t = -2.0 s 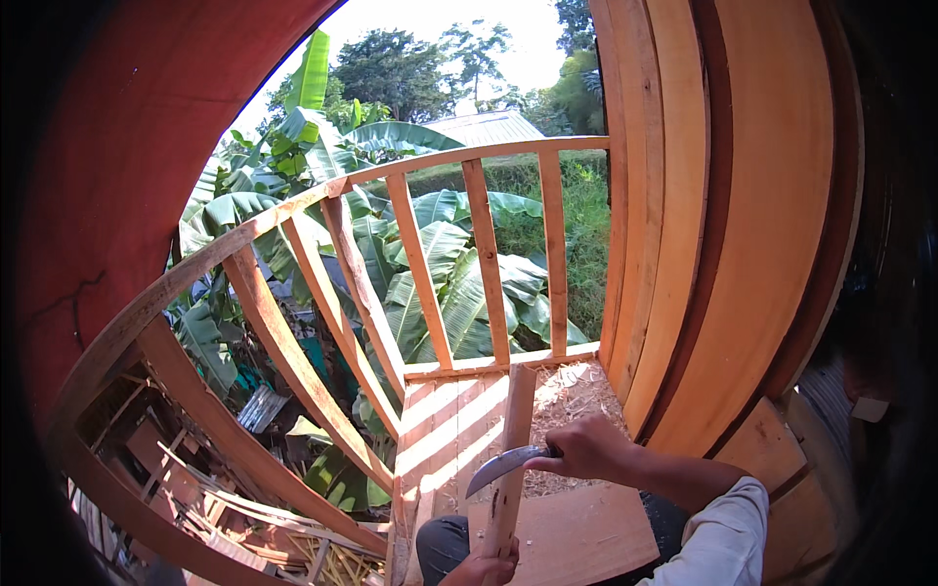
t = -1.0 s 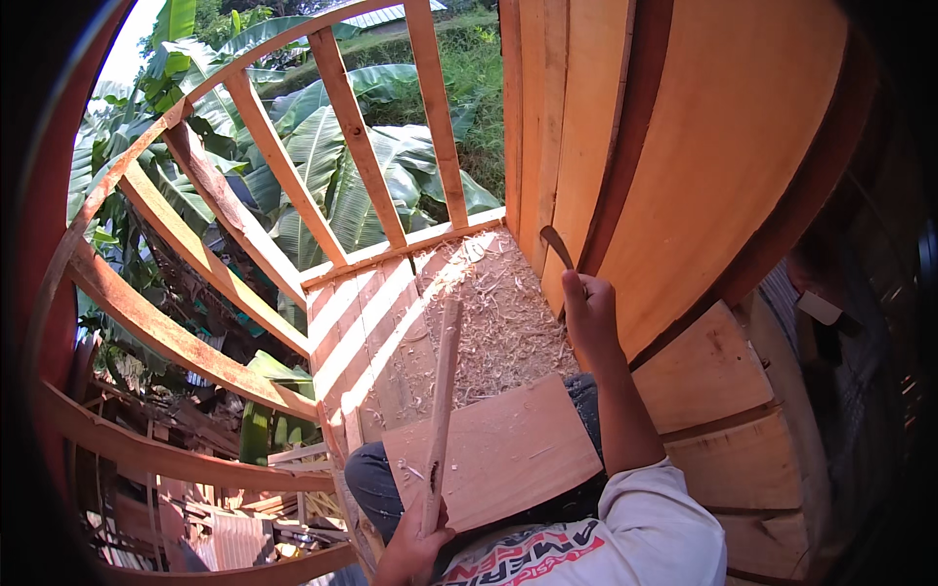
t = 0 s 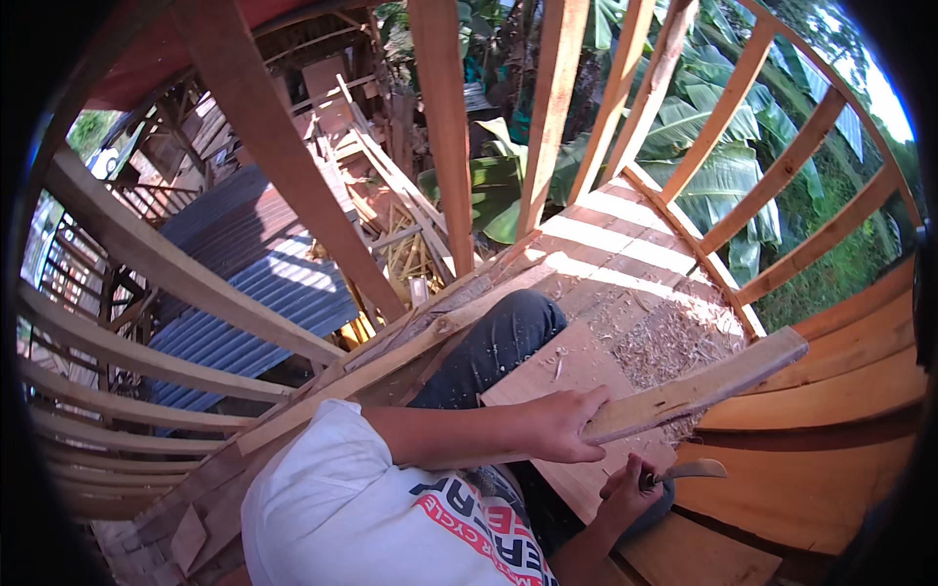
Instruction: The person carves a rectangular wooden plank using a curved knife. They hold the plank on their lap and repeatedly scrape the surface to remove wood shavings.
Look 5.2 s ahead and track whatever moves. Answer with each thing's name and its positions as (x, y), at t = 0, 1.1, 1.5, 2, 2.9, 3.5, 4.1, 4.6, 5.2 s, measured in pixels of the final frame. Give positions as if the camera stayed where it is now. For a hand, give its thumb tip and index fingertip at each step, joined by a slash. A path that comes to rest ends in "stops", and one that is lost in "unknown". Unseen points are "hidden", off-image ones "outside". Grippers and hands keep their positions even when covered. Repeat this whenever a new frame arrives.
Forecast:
long wooden plank with holes: (667, 403) (645, 327) (660, 354) (684, 399) (650, 424) (632, 411) (611, 467) (635, 379) (630, 426)
curved knife: (682, 470) (704, 487) (710, 491) (670, 439) (738, 444) (698, 420) (802, 429) (640, 404) (735, 429)
left hand: (599, 455)/(605, 410) (573, 385)/(560, 351) (597, 397)/(595, 357) (611, 436)/(617, 395) (556, 461)/(588, 430) (537, 456)/(570, 432) (516, 483)/(544, 458) (542, 434)/(557, 428) (531, 474)/(554, 457)
right hand: (638, 453)/(631, 463) (684, 484)/(671, 490) (692, 479)/(674, 498) (688, 436)/(682, 457) (732, 451)/(722, 466) (719, 435)/(715, 443) (785, 441)/(770, 459) (665, 415)/(659, 435) (735, 435)/(721, 452)

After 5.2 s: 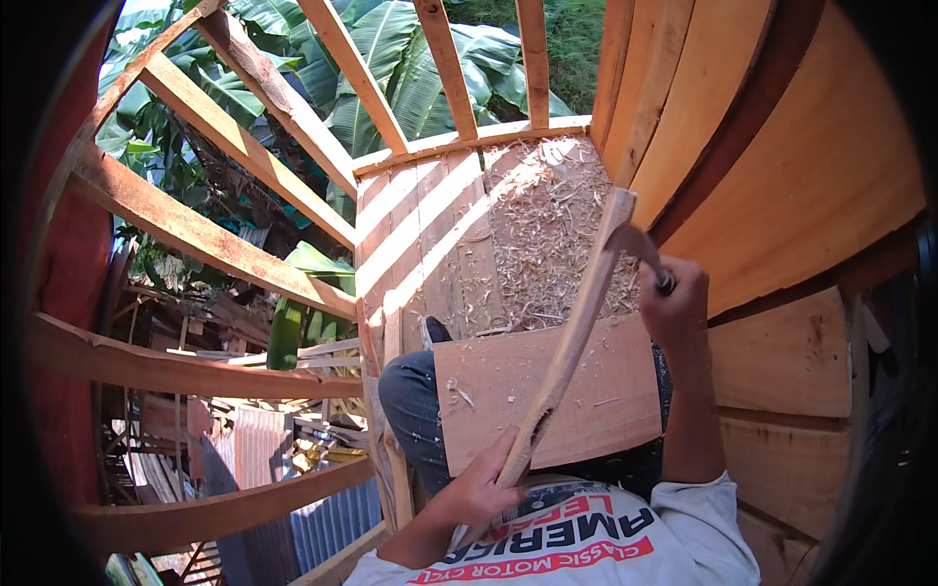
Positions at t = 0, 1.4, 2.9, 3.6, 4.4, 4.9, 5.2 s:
long wooden plank with holes: (560, 369) (517, 410) (588, 339) (578, 333) (622, 346) (562, 320) (589, 341)
curved knife: (646, 253) (619, 288) (633, 291) (583, 396) (678, 261) (574, 412) (618, 295)
left hand: (531, 498)/(536, 461) (519, 490)/(488, 449) (562, 442)/(594, 408) (552, 472)/(584, 422) (568, 512)/(599, 459) (548, 481)/(569, 421) (569, 506)/(592, 451)
right hand: (652, 258)/(660, 284) (599, 318)/(584, 320) (604, 332)/(598, 336) (586, 406)/(607, 404) (672, 283)/(687, 317) (567, 426)/(612, 402) (617, 312)/(646, 335)

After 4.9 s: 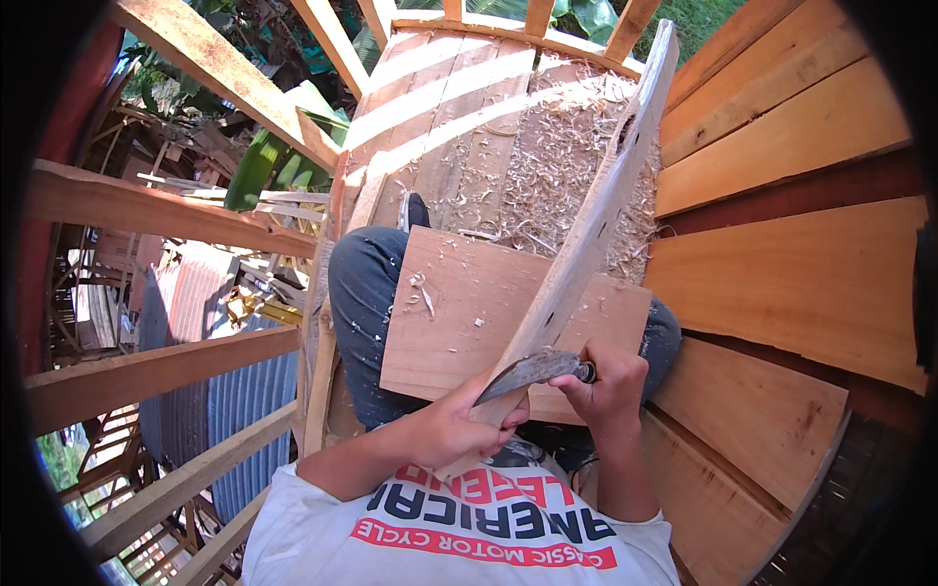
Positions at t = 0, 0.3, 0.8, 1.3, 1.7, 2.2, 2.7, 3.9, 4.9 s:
long wooden plank with holes: (580, 261) (596, 297) (589, 266) (585, 271) (432, 202) (478, 301) (506, 352) (526, 300) (528, 309)
curved knife: (547, 366) (641, 262) (550, 360) (666, 287) (625, 357) (732, 333) (728, 320) (595, 308) (593, 315)
left hand: (497, 439)/(542, 377) (508, 473)/(549, 417) (485, 449)/(538, 390) (475, 459)/(519, 397) (546, 355)/(537, 269) (483, 458)/(504, 378) (444, 388)/(440, 337) (494, 403)/(454, 360) (493, 414)/(452, 371)
right hand: (537, 381)/(588, 371) (637, 280)/(647, 316) (541, 374)/(587, 374) (662, 302)/(651, 337) (581, 405)/(551, 370) (675, 374)/(662, 361) (717, 345)/(678, 363) (607, 317)/(639, 335) (598, 332)/(641, 349)

